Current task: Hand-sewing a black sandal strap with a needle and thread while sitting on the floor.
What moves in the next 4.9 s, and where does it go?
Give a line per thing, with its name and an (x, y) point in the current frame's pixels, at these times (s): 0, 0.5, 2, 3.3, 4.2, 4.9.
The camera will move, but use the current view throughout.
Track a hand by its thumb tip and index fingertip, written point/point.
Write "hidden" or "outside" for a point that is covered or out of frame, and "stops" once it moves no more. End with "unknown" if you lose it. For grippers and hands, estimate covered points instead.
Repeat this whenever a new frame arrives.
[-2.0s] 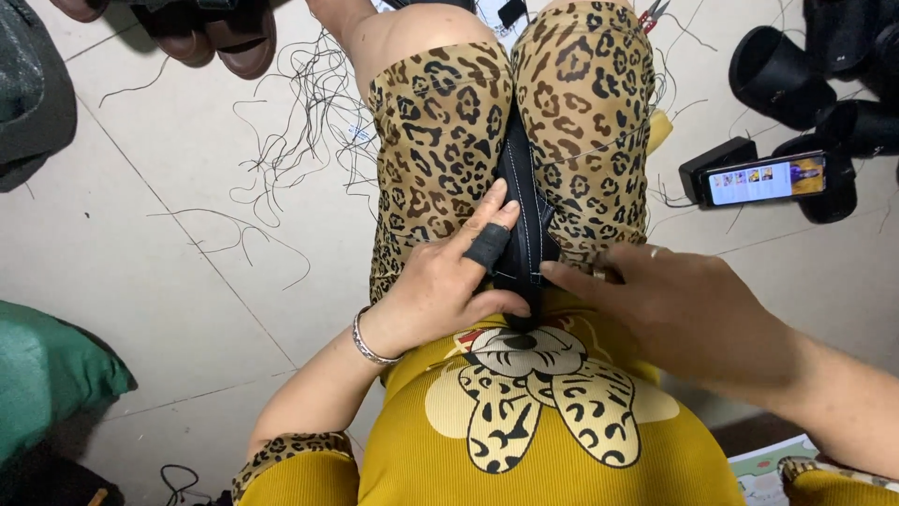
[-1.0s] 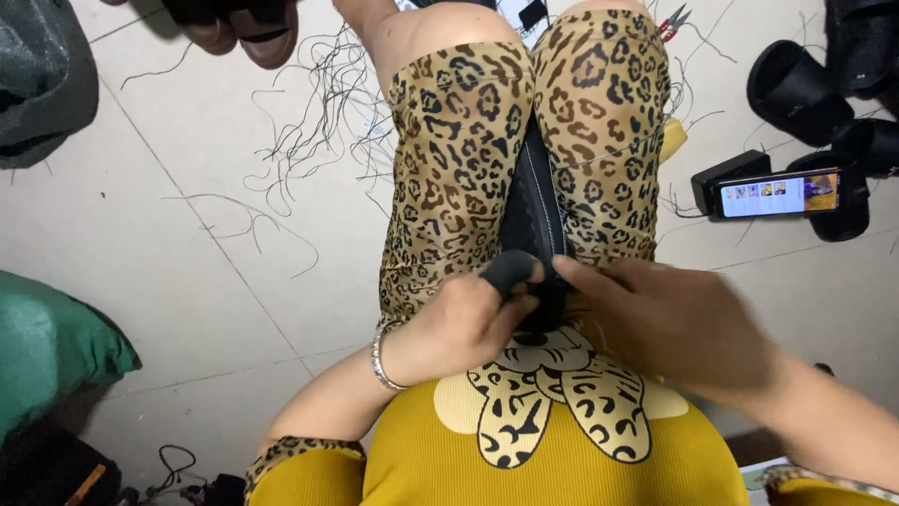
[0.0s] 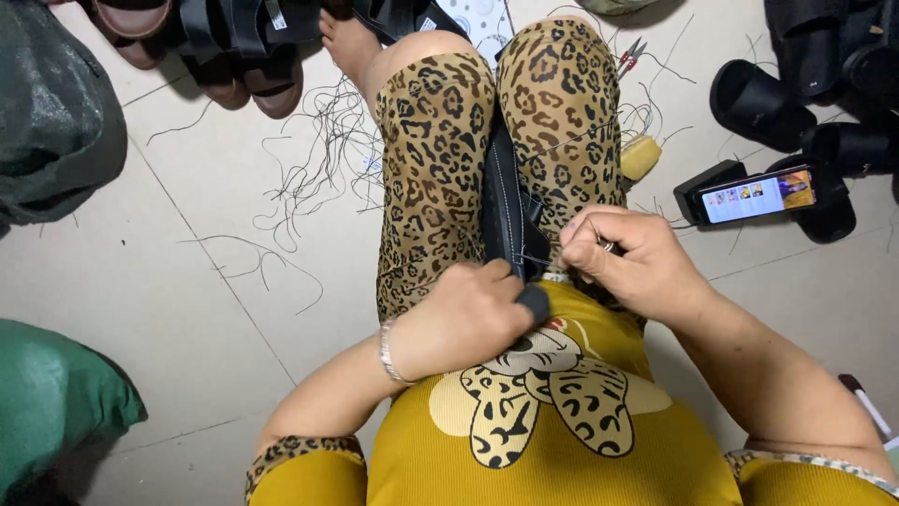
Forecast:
black sandal with white stitching: (507, 208) (507, 208) (507, 208) (509, 214) (493, 227) (481, 199)
metal sewing awl needle: (607, 246) hidden (754, 168) hidden (657, 259) (571, 295)
thin dark sewing thread: (542, 259) (475, 269) (531, 264) hidden (479, 256) (521, 262)
left hand: (521, 309)/(511, 318) (446, 344)/(460, 309) (306, 167)/(315, 184) (517, 290)/(498, 214) (460, 259)/(448, 213) (498, 304)/(469, 207)
right hand: (561, 248)/(586, 277) (494, 282)/(484, 274) (716, 161)/(739, 116) (556, 286)/(542, 256) (647, 288)/(613, 232) (538, 308)/(535, 315)

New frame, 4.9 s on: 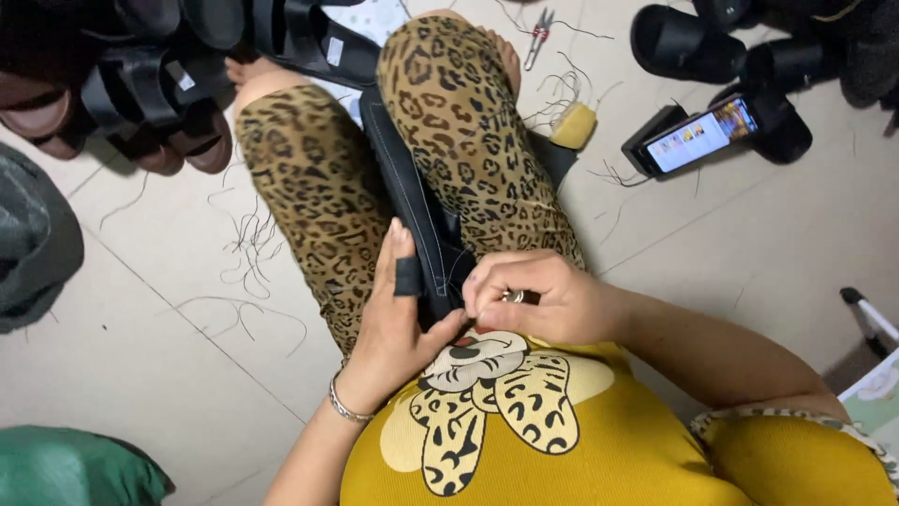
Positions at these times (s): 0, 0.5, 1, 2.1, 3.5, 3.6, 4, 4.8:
black sandal with white stitching: (419, 214) (427, 216) (437, 215) (454, 221) (447, 222) (446, 222) (447, 221) (434, 219)
metal sewing awl needle: (514, 297) (523, 281) (524, 276) (555, 251) (517, 249) (517, 249) (478, 265) (610, 256)
thin dark sewing thread: (458, 274) (461, 291) (473, 277) (485, 277) hidden hidden hidden (435, 270)
left hand: (463, 312)/(406, 225) (475, 318)/(423, 240) (488, 320)/(435, 232) (444, 335)/(404, 351) (460, 299)/(431, 212) (462, 300)/(434, 215) (470, 289)/(436, 215) (405, 273)/(399, 251)
right hand: (482, 318)/(484, 324) (488, 306)/(495, 296) (498, 296)/(496, 265) (525, 264)/(503, 227) (527, 288)/(480, 269) (529, 290)/(482, 272) (515, 281)/(487, 259) (612, 272)/(572, 227)

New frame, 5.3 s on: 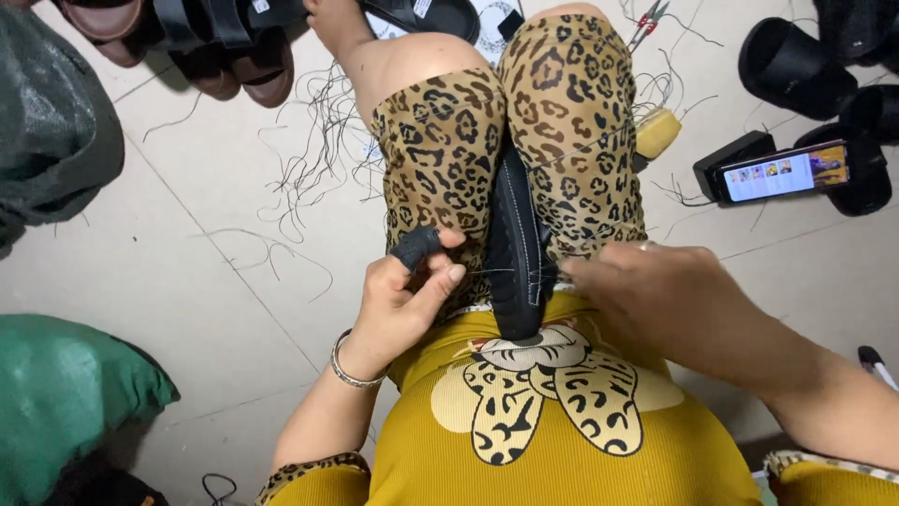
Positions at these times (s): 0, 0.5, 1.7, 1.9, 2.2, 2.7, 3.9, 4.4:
black sandal with white stitching: (517, 232) (517, 232) (488, 211) (502, 192) (492, 184) (508, 182) (502, 178) (506, 172)
metal sewing awl needle: hidden hidden hidden (518, 259) (560, 254) (637, 244) (574, 276) (507, 275)
thin dark sewing thread: (492, 271) (489, 260) (432, 265) (413, 276) (393, 286) hidden hidden hidden
left hand: (456, 273)/(460, 244) (393, 241)/(399, 225) (370, 270)/(391, 249) (376, 271)/(390, 253) (370, 265)/(381, 250) (464, 282)/(443, 215) (509, 310)/(489, 210) (511, 300)/(484, 202)

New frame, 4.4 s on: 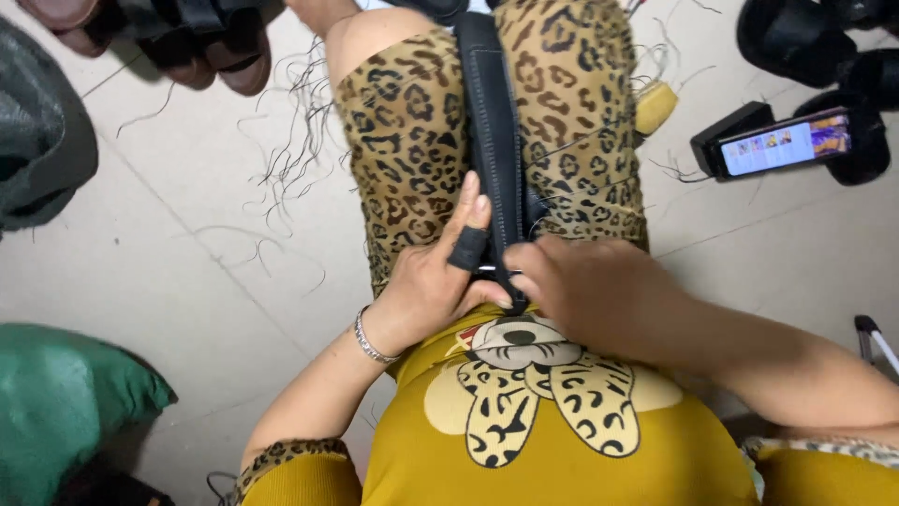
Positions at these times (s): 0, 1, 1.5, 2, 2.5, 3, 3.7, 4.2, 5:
metal sewing awl needle: (506, 271) hidden hidden (588, 284) (571, 258) (550, 296) (787, 152) (698, 193) (568, 253)
thin dark sewing thread: hidden (483, 299) (516, 290) (528, 283) (502, 268) (492, 340) (517, 276) (500, 273) (501, 260)
left hand: (511, 296)/(478, 198) (460, 313)/(458, 304) (358, 276)/(348, 248) (505, 306)/(494, 316) (475, 312)/(462, 329) (478, 377)/(463, 382) (424, 331)/(413, 343) (295, 150)/(349, 145) (503, 295)/(478, 184)
right hand: (529, 288)/(532, 265) (584, 303)/(536, 264) (551, 318)/(525, 308) (545, 289)/(536, 282) (531, 274)/(521, 264) (512, 314)/(503, 320) (742, 157)/(752, 135) (618, 265)/(602, 314) (584, 291)/(528, 266)

